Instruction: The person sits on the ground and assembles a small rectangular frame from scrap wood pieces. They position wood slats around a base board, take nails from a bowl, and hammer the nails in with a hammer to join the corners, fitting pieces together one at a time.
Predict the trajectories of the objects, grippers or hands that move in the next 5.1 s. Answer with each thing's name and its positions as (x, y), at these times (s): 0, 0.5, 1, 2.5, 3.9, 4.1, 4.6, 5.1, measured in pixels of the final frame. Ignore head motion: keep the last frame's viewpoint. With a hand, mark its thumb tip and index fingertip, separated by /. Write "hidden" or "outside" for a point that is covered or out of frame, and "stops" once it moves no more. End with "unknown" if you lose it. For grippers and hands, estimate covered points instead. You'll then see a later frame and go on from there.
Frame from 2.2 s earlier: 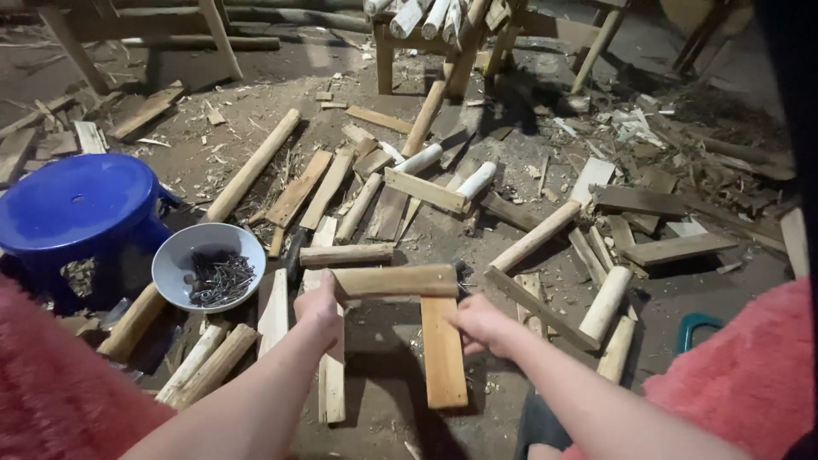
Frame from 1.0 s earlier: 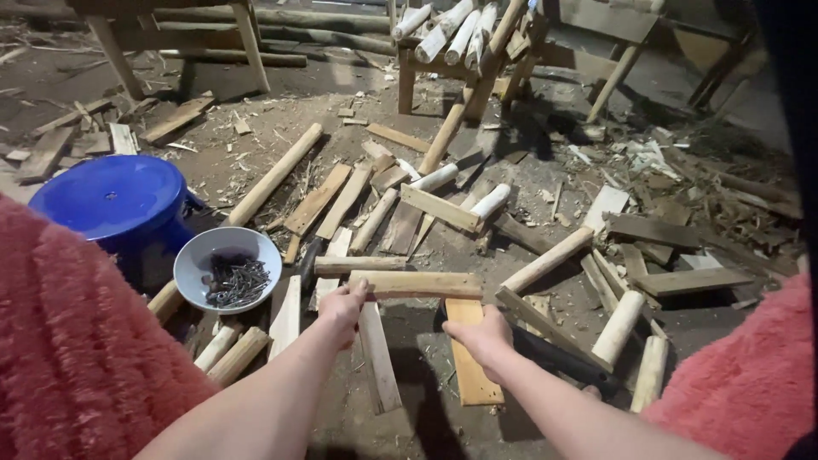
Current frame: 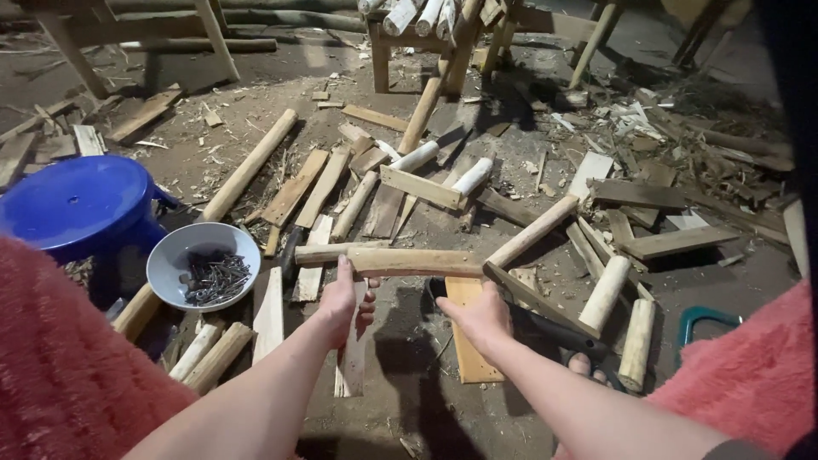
U-shaped wooden frame: (414, 263) (400, 269) (383, 246) (382, 251) (389, 276) stops
left hand: (346, 259)/(380, 286) (351, 276)/(359, 294) (351, 261)/(338, 273) (300, 228)/(334, 251) (325, 269)/(309, 279) (327, 275)/(316, 289) (333, 269)/(321, 289) (331, 265)/(321, 282)
right hand: (449, 301)/(477, 297) (449, 292)/(463, 292) (428, 242)/(432, 241) (445, 236)/(444, 254) (442, 257)/(444, 268) (437, 260)/(443, 269) (441, 265)/(448, 273) (439, 257)/(442, 268)

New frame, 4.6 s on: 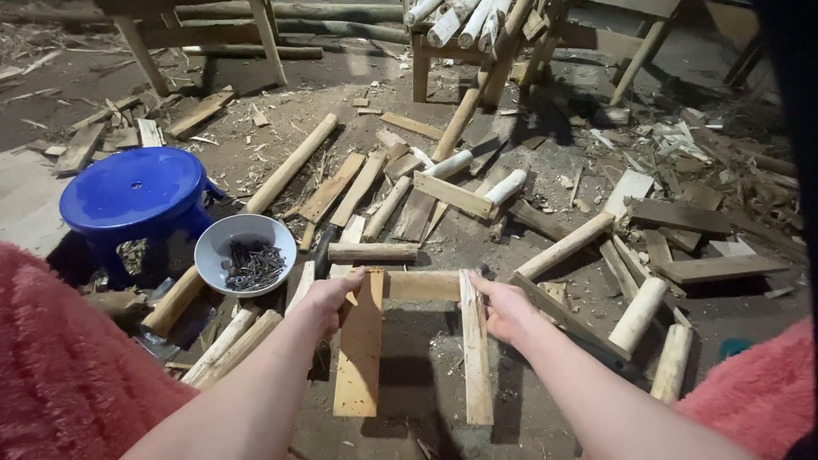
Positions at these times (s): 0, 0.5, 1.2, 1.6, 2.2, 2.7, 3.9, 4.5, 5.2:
U-shaped wooden frame: (419, 285) (416, 280) (416, 275) (419, 277) (425, 305) (421, 313) (417, 374) (415, 395) (413, 407)
left hand: (363, 272)/(350, 291) (362, 268)/(350, 284) (363, 265)/(345, 277) (362, 264)/(345, 273) (379, 334)/(368, 333) (369, 308)/(353, 321) (334, 301)/(339, 328) (318, 318)/(297, 322) (288, 310)/(276, 304)
right hand: (470, 274)/(476, 283) (469, 266)/(471, 277) (475, 262)/(473, 271) (479, 262)/(473, 272) (481, 287)/(479, 298) (474, 300)/(468, 306) (464, 325)/(476, 335) (470, 352)/(474, 367) (471, 369)/(477, 387)

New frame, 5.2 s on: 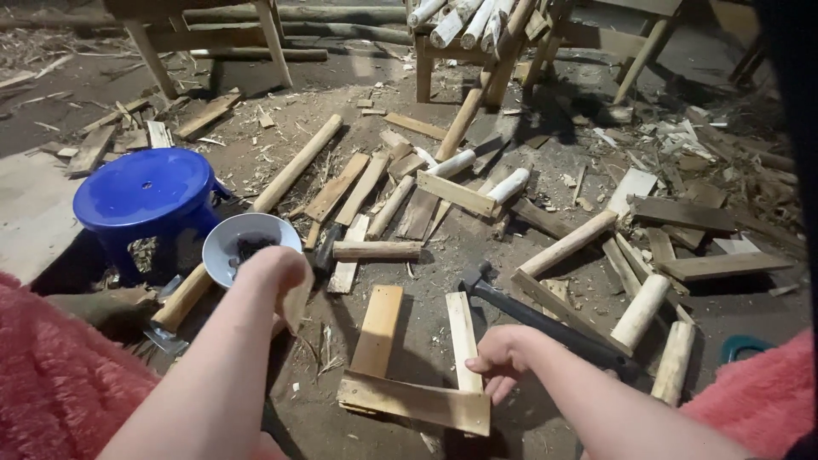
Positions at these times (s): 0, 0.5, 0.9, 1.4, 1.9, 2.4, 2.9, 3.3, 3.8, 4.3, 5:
U-shaped wooden frame: (414, 401) (414, 414) (413, 413) (415, 417) (410, 411) (409, 410) (408, 420) stops
short pale wood slat: (297, 300) (402, 309) (423, 337) (414, 333) (414, 333) (400, 334) (417, 316) stops
left hand: (292, 305)/(280, 300) (359, 307)/(365, 305) (386, 313)/(399, 305) (403, 313)/(409, 302) (381, 298)/(387, 291) (366, 298)/(364, 289) (354, 292)/(357, 289) (354, 298)/(349, 294) (359, 311)/(354, 303) (391, 330)/(370, 289) (384, 335)/(360, 305)
right hand: (472, 366)/(478, 383) (487, 374)/(498, 390) (519, 311)/(508, 314) (543, 312)/(534, 323) (493, 285)/(483, 280) (432, 353)/(436, 322) (456, 343)/(456, 309) (444, 338)/(451, 304) (464, 319)/(480, 297) (460, 346)/(478, 308) (461, 328)/(480, 305)

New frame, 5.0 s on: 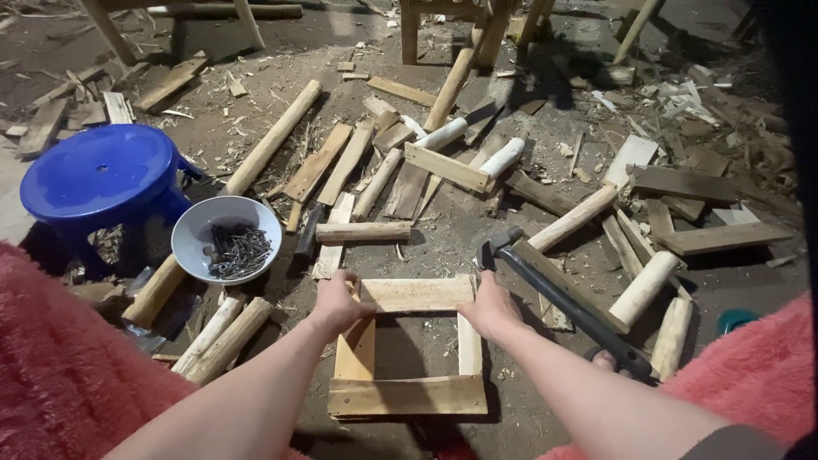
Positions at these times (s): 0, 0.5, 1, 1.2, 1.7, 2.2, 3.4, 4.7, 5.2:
short pale wood slat: (417, 295) (416, 294) (415, 294) (415, 295) (413, 297) (417, 297) (417, 263) (410, 202) (410, 202)
brown wood slat with nails: (727, 238) (727, 238) (727, 238) (727, 238) (727, 238) (727, 238) (727, 238) hidden (579, 128)
left hand: (382, 315)/(355, 284) (383, 314)/(351, 281) (381, 313)/(349, 279) (382, 314)/(350, 280) (375, 315)/(349, 285) (348, 332)/(335, 314) (364, 241)/(370, 257) (363, 240)/(363, 243) (361, 236)/(360, 238)
right hand: (461, 307)/(481, 282) (459, 307)/(476, 292) (461, 307)/(473, 276) (459, 308)/(472, 278) (458, 309)/(471, 279) (461, 311)/(480, 290) (497, 276)/(492, 282) unknown

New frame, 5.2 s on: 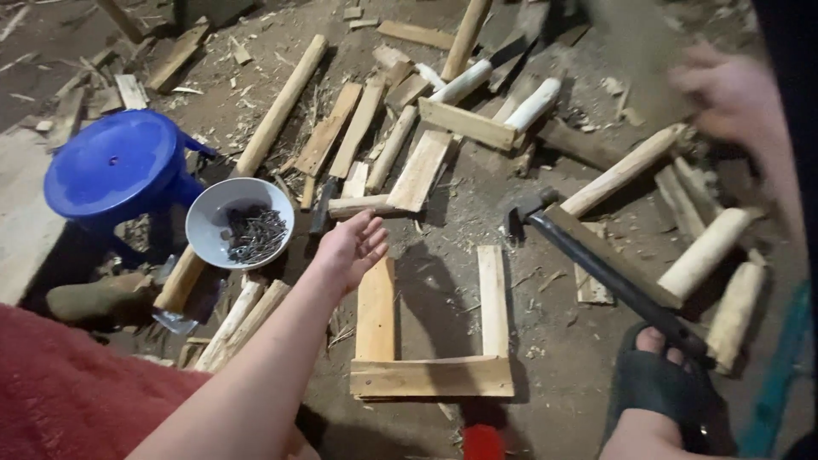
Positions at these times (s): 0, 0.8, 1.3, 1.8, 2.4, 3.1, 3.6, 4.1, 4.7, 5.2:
brown wood slat with nails: (645, 57) (428, 276) (428, 269) (430, 263) (430, 260) (430, 263) (431, 267) (435, 279) (432, 270) (433, 270)
left hand: (366, 213)/(367, 212) (366, 257)/(363, 264) (363, 260)/(364, 260) (366, 254)/(365, 255) (358, 254)/(360, 254) (348, 248)/(355, 255) (373, 240)/(376, 241) (377, 257)/(373, 247) (384, 253)/(374, 242) (383, 254)/(369, 249)
right hand: (670, 85)/(649, 53) (505, 272)/(504, 244) (510, 266)/(513, 256) (509, 251)/(514, 255) (512, 247)/(513, 254) (513, 249)/(516, 249) (514, 250)/(517, 249) (508, 271)/(507, 271) (513, 261)/(521, 253) (504, 256)/(516, 257)

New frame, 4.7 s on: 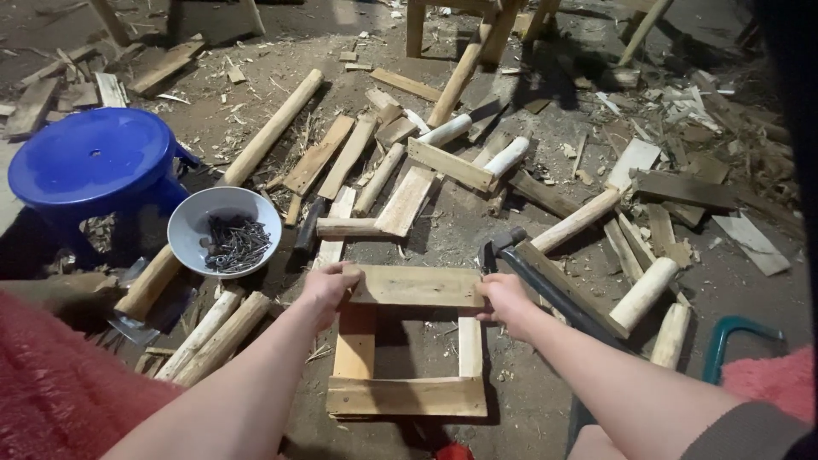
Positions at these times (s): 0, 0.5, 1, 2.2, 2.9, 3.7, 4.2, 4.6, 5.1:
black-handled claw hammer: (561, 298) (561, 298) (561, 298) (571, 289) (564, 254) (499, 261) (503, 273) (490, 268) (492, 279)
left hand: (364, 274)/(353, 264) (361, 275)/(346, 272) (369, 277)/(362, 254) (423, 314)/(424, 264) (424, 314)/(428, 267) (422, 308)/(425, 265) stops
right hand: (478, 286)/(483, 281) (470, 281)/(479, 284) (474, 282)/(486, 283) (563, 280)/(563, 285) (536, 274)/(533, 277) (504, 286)/(510, 304) (497, 294)/(501, 314) (493, 281)/(500, 303) (492, 284)/(505, 312)

